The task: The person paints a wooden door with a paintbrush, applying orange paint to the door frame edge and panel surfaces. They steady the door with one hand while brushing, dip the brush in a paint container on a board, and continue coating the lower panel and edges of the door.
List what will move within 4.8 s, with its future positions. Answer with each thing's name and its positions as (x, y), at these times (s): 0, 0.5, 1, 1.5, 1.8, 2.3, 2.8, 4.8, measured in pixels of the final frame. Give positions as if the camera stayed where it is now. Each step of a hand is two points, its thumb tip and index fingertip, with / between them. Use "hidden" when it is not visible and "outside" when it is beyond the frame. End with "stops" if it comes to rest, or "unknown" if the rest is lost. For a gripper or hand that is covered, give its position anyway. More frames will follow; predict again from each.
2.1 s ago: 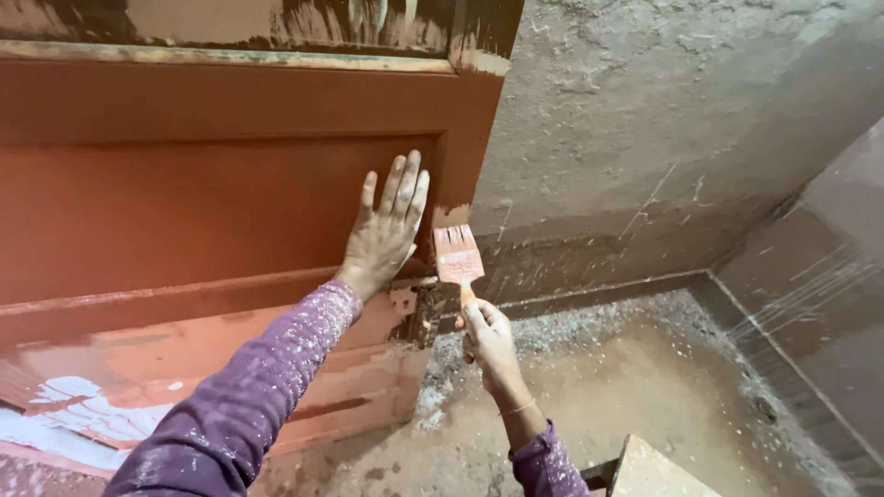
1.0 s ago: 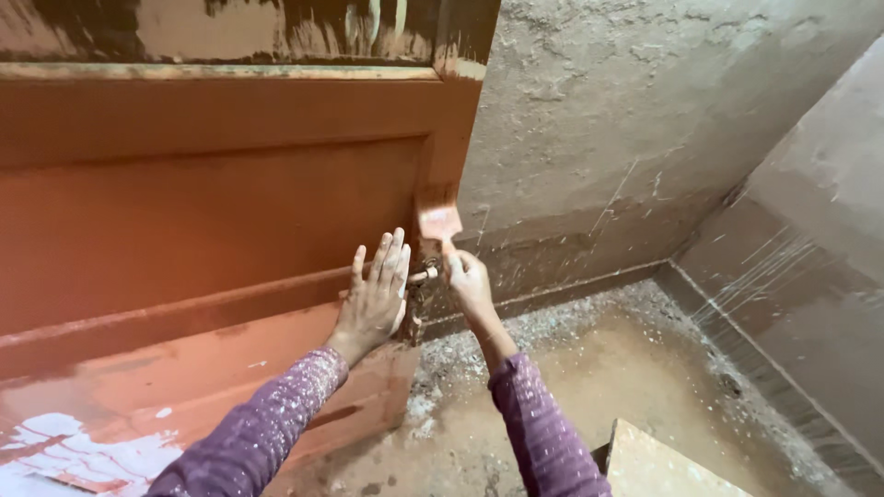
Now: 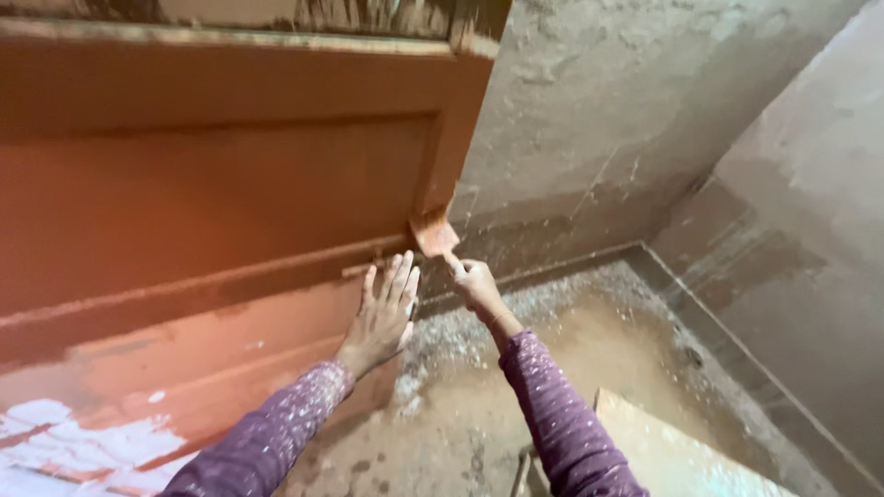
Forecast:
paint-covered flat paintbrush: (445, 250) outside outside outside outside outside outside outside
left hand: (415, 313)/(418, 264) (445, 423)/(448, 365) outside outside outside outside outside outside/(555, 440)
right hand: (444, 260)/(445, 285) outside/(560, 493) outside outside outside outside outside outside

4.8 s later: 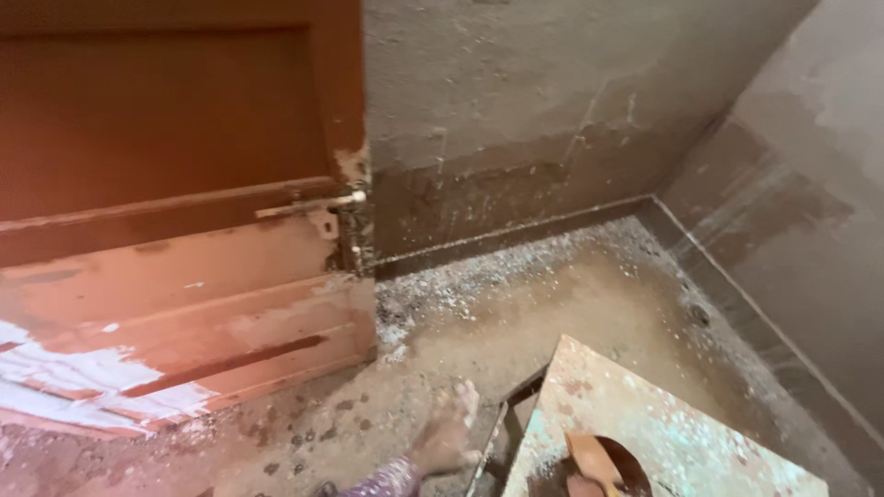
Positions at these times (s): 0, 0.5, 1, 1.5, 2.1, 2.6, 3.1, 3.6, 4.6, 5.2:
paint-covered flat paintbrush: (602, 472) (390, 252) (378, 182) (373, 189) (378, 161) (370, 174) (371, 183) (367, 206) (380, 124) (386, 77)
left hand: (489, 456)/(481, 379) (375, 287)/(354, 216) (357, 263)/(342, 198) (356, 264)/(337, 205) (359, 274)/(339, 219) (366, 278)/(341, 222) (361, 274)/(335, 215) (355, 250)/(328, 193) (360, 254)/(334, 199) (362, 267)/(353, 208)
right hand: (569, 462)/(574, 437) (410, 287)/(410, 258) (382, 218)/(380, 193) (383, 226)/(379, 200) (388, 213)/(385, 188) (380, 208)/(377, 183) (382, 194)/(375, 170) (382, 197)/(376, 173) (393, 168)/(386, 140) (406, 140)/(400, 115)

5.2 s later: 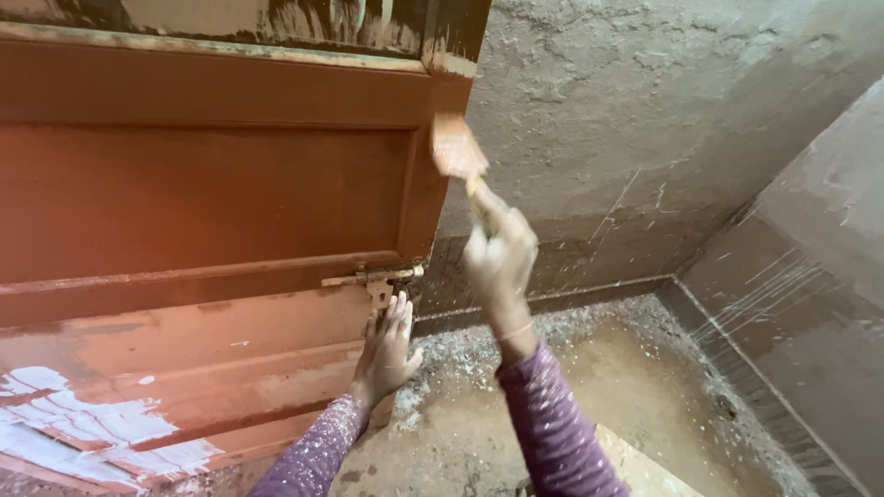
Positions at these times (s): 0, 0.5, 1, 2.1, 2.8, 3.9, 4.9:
paint-covered flat paintbrush: (468, 171) (482, 128) (456, 199) (431, 292) (437, 313) (365, 374) (210, 386)
left hand: (414, 341)/(413, 283) (416, 354)/(404, 297) (403, 348)/(388, 292) (413, 370)/(396, 307) (407, 378)/(388, 318) (368, 403)/(333, 377) (217, 376)/(218, 366)
right hand: (480, 228)/(477, 205) (483, 206)/(485, 180) (473, 227)/(462, 211) (449, 283)/(445, 268) (444, 333)/(445, 315) (360, 392)/(359, 378) (198, 362)/(209, 341)

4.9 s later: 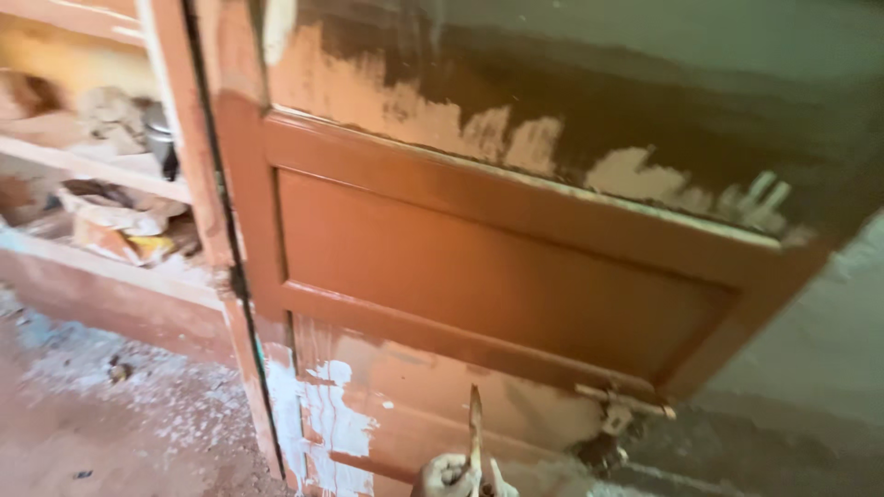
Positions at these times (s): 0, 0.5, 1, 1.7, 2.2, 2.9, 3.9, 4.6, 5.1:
paint-covered flat paintbrush: (475, 439) (431, 416) (337, 389) (346, 408) (359, 327) (211, 78) (224, 55) (217, 55) outside
left hand: (493, 435)/(490, 426) (438, 412)/(430, 405) (339, 388)/(334, 381) (281, 422)/(281, 405) (212, 208)/(221, 152) (248, 97)/outside (250, 69)/outside (241, 86)/outside (245, 87)/outside
right hand: (474, 414)/(481, 399) (401, 371)/(409, 358) (353, 366)/(368, 356) (335, 391)/(350, 381) (347, 335)/(360, 321) (223, 98)/(199, 47) (230, 52)/(219, 15) (214, 28)/outside outside

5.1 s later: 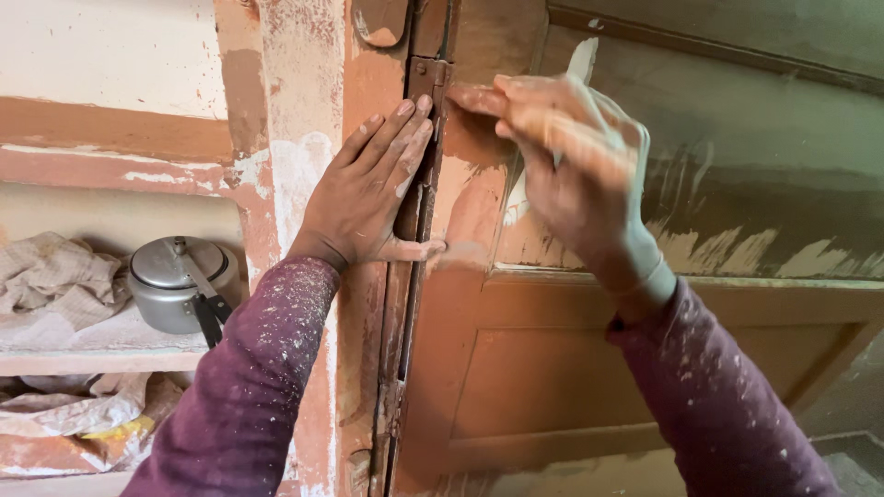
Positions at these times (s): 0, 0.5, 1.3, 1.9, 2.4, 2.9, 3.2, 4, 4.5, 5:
paint-covered flat paintbrush: (532, 121) (521, 182) (514, 123) (504, 155) (504, 238) (513, 220) (526, 220) (568, 157) (534, 252) (523, 280)
left hand: (453, 250)/(422, 118) (451, 249)/(423, 117) (451, 249)/(421, 115) (450, 246)/(422, 116) (449, 246)/(421, 116) (449, 245)/(422, 117) (451, 246)/(427, 120) (456, 239)/(440, 116) stops
right hand: (512, 129)/(514, 125) (502, 156)/(500, 166) (487, 148)/(488, 148) (489, 166)/(488, 175) (489, 200)/(484, 197) (497, 191)/(492, 174) (504, 204)/(499, 214) (536, 177)/(525, 162) (523, 230)/(501, 211) (520, 263)/(502, 239)

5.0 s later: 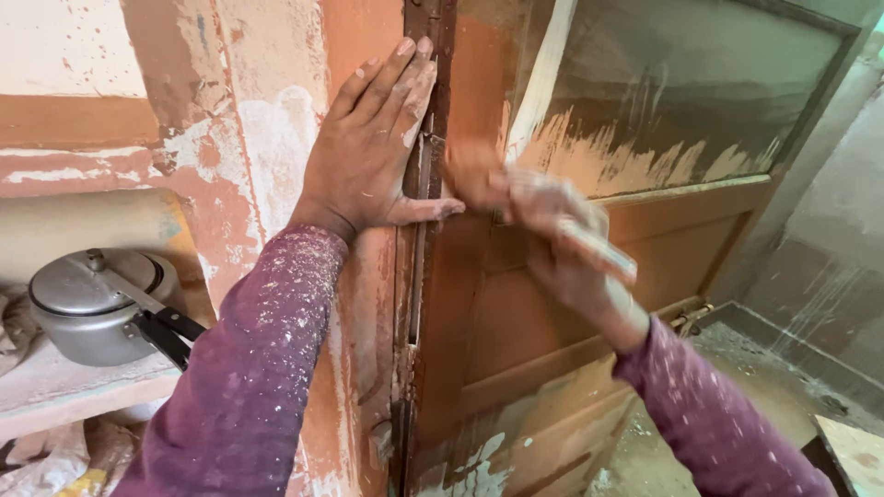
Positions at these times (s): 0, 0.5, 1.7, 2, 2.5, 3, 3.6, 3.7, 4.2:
paint-covered flat paintbrush: (539, 214) (561, 99) (570, 103) (520, 244) (555, 90) (524, 278) (548, 185) (562, 148) (548, 193)
left hand: (468, 207)/(428, 58) (467, 201)/(426, 58) (421, 136)/(422, 66) (415, 138)/(421, 65) (411, 145)/(419, 67) (410, 143)/(414, 65) (401, 154)/(401, 69) (398, 154)/(399, 72) (395, 163)/(401, 81)
right hand: (529, 200)/(515, 178) (540, 117)/(526, 103) (539, 135)/(526, 126) (515, 236)/(497, 234) (523, 123)/(514, 100) (507, 268)/(484, 260) (529, 150)/(530, 144) (534, 133)/(535, 122) (532, 176)/(528, 179)

